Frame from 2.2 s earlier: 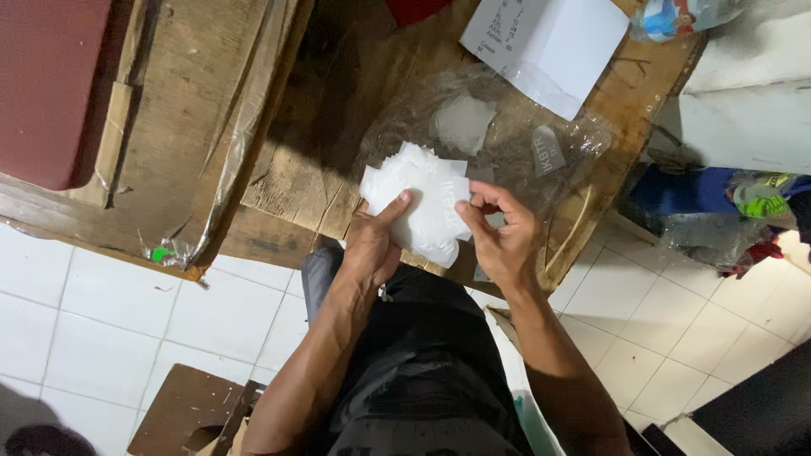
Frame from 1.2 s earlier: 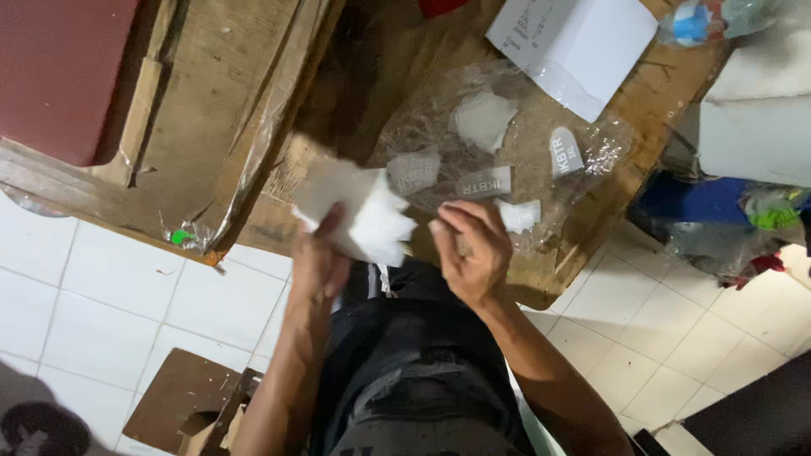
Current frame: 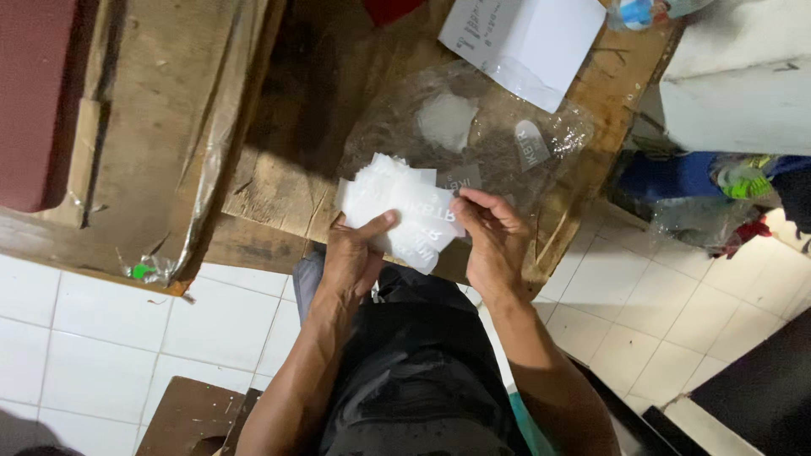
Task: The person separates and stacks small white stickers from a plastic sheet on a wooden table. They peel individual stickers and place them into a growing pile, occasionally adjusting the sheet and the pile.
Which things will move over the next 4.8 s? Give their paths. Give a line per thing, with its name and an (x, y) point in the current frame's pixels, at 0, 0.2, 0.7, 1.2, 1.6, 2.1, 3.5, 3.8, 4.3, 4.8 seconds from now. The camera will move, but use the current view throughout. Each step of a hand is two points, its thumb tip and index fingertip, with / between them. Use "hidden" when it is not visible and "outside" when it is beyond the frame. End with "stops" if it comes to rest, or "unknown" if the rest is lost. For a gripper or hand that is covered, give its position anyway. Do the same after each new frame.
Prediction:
stack of white stickers: (393, 209) (395, 208) (368, 212) (338, 216) (401, 202) (386, 201) (344, 201) (366, 198) (392, 195) (350, 206)
translucent IKBTR sticker: (433, 212) (451, 209) (539, 186) (462, 171) (466, 172) (466, 172) (466, 172) hidden hidden hidden
translucent IKBTR sticker: hidden hidden hidden hidden (441, 210) (482, 168) hidden hidden hidden hidden
translucent IKBTR sticker: hidden hidden hidden hidden hidden hidden hidden hidden (437, 199) (489, 178)
left hand: (402, 206)/(385, 189) (405, 205)/(390, 191) (354, 209)/(349, 199) (335, 214)/(328, 197) (410, 203)/(389, 185) (389, 199)/(370, 185) (350, 193)/(326, 192) (358, 197)/(353, 196) (399, 194)/(382, 184) (341, 204)/(324, 204)
right hand: (456, 202)/(464, 190) (477, 204)/(487, 192) (552, 205)/(568, 185) (483, 184)/(477, 181) (448, 220)/(459, 202) (508, 190)/(505, 185) (478, 193)/(480, 198) (474, 195)/(466, 192) (462, 213)/(466, 206) (504, 201)/(511, 195)

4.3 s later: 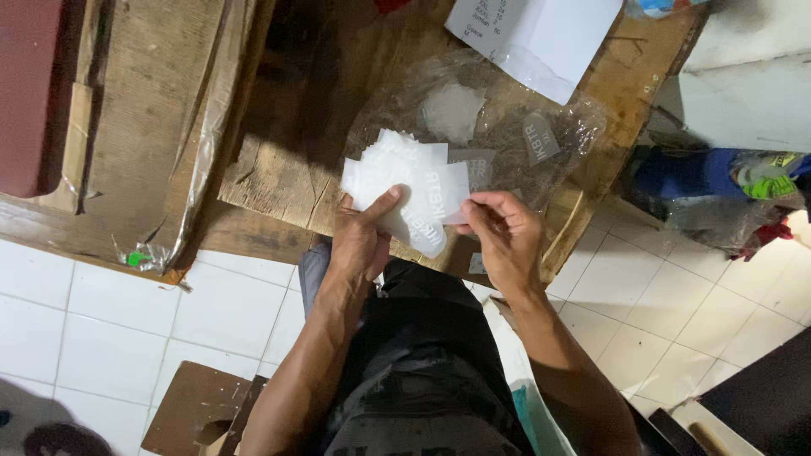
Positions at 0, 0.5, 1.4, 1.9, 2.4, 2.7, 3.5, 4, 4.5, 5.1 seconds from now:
stack of white stickers: (395, 187) (354, 197) (339, 194) (383, 162) (388, 169) (388, 171) (382, 160) (375, 152) (370, 142) (330, 151)
translucent IKBTR sticker: (442, 193) (497, 172) (466, 170) hidden hidden hidden hidden hidden hidden hidden
translucent IKBTR sticker: hidden hidden hidden (407, 210) (425, 195) (438, 190) (462, 137) (451, 111) hidden hidden
translucent IKBTR sticker: hidden hidden hidden hidden hidden (421, 220) (421, 185) (414, 178) (493, 118) (451, 105)
left hand: (402, 186)/(386, 175) (344, 195)/(328, 195) (326, 190)/(329, 183) (379, 166)/(374, 160) (385, 174)/(376, 165) (388, 173)/(378, 165) (387, 165)/(373, 157) (376, 147)/(357, 149) (373, 148)/(358, 143) (325, 153)/(313, 148)
right hand: (467, 207)/(472, 200) (511, 196)/(518, 190) (548, 151)/(551, 145) (417, 234)/(430, 218) (447, 207)/(451, 201) (464, 208)/(466, 202) (486, 162)/(486, 158) (488, 156)/(488, 140) (507, 144)/(512, 141) (448, 136)/(465, 112)

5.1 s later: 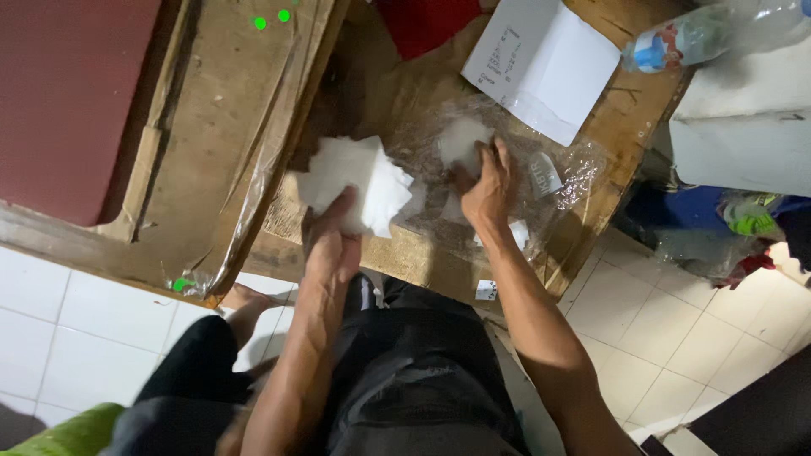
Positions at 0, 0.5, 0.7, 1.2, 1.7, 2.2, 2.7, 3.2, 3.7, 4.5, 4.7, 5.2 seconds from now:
stack of white stickers: (355, 184) (416, 198) (420, 204) (418, 205) (394, 204) (310, 236) (344, 223) (446, 216) (378, 215) (427, 201) (426, 204) (419, 203)
translucent IKBTR XL sticker: hidden (448, 175) (460, 175) (459, 188) (482, 197) (590, 201) (513, 239) hidden hidden hidden hidden hidden
translucent IKBTR sticker: hidden hidden hidden hidden hidden hidden hidden (484, 229) (527, 177) hidden hidden hidden
translucent IKBTR sticker: hidden hidden hidden hidden hidden hidden hidden hidden hidden hidden (456, 209) (484, 191)
left hand: (351, 187)/(338, 181) (435, 217)/(413, 193) (416, 206)/(406, 195) (419, 205)/(404, 195) (403, 200)/(395, 207) (308, 246)/(290, 223) (342, 233)/(325, 208) (459, 230)/(439, 205) (378, 214)/(358, 201) (439, 209)/(420, 190) (436, 209)/(418, 194) (430, 209)/(412, 194)
right hand: (460, 170)/(476, 149) (446, 215)/(475, 184) (463, 212)/(480, 188) (469, 211)/(475, 201) (494, 200)/(502, 197) (598, 212)/(610, 209) (532, 247)/(528, 235) (487, 242)/(503, 221) (537, 190)/(540, 188) (447, 214)/(469, 189) (469, 200)/(472, 196) (511, 188)/(512, 186)

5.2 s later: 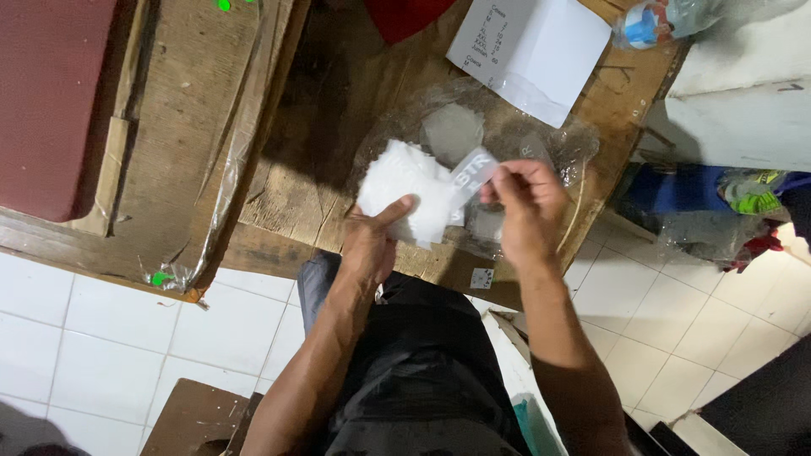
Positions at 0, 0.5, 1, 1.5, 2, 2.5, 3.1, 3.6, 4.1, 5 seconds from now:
stack of white stickers: (405, 191) (337, 205) (375, 208) (376, 208) (410, 205) (386, 215) (381, 223) (316, 223) (385, 218) (433, 207)
translucent IKBTR sticker: (470, 176) (516, 224) (466, 187) (459, 187) (470, 188) (470, 188) (470, 188) (470, 188) (470, 188) hidden
translucent IKBTR XL sticker: hidden hidden hidden hidden hidden (433, 229) (460, 231) (586, 203) (506, 232) hidden
left hand: (416, 197)/(399, 182) (335, 216)/(318, 203) (380, 213)/(357, 196) (383, 212)/(364, 201) (425, 211)/(405, 193) (392, 221)/(367, 209) (389, 224)/(364, 206) (314, 225)/(294, 203) (380, 217)/(381, 252) (442, 210)/(426, 196)
right hand: (497, 172)/(498, 169) (539, 224)/(546, 213) (476, 204)/(485, 194) (476, 191)/(484, 180) (448, 217)/(461, 201) (457, 235)/(466, 227) (487, 242)/(493, 236) (608, 217)/(618, 216) (534, 239)/(547, 227) (489, 229)/(505, 207)

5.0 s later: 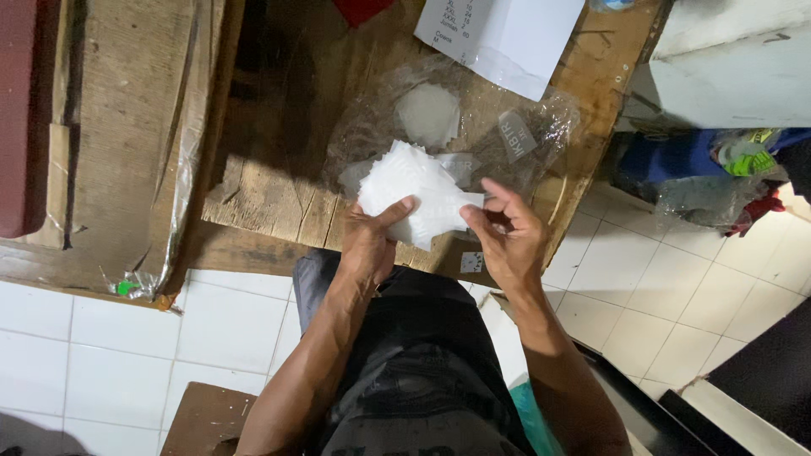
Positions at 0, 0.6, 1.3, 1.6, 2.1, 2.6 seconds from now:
translucent IKBTR sticker: (456, 209) (510, 190) hidden hidden hidden hidden
translucent IKBTR sticker: hidden hidden (460, 200) (505, 195) hidden hidden
translucent IKBTR sticker: hidden hidden hidden hidden (450, 213) (512, 193)
right hand: (467, 211)/(482, 187) (528, 192)/(540, 187) (484, 208)/(486, 200) (533, 196)/(538, 192) (463, 225)/(474, 205) (533, 213)/(537, 211)

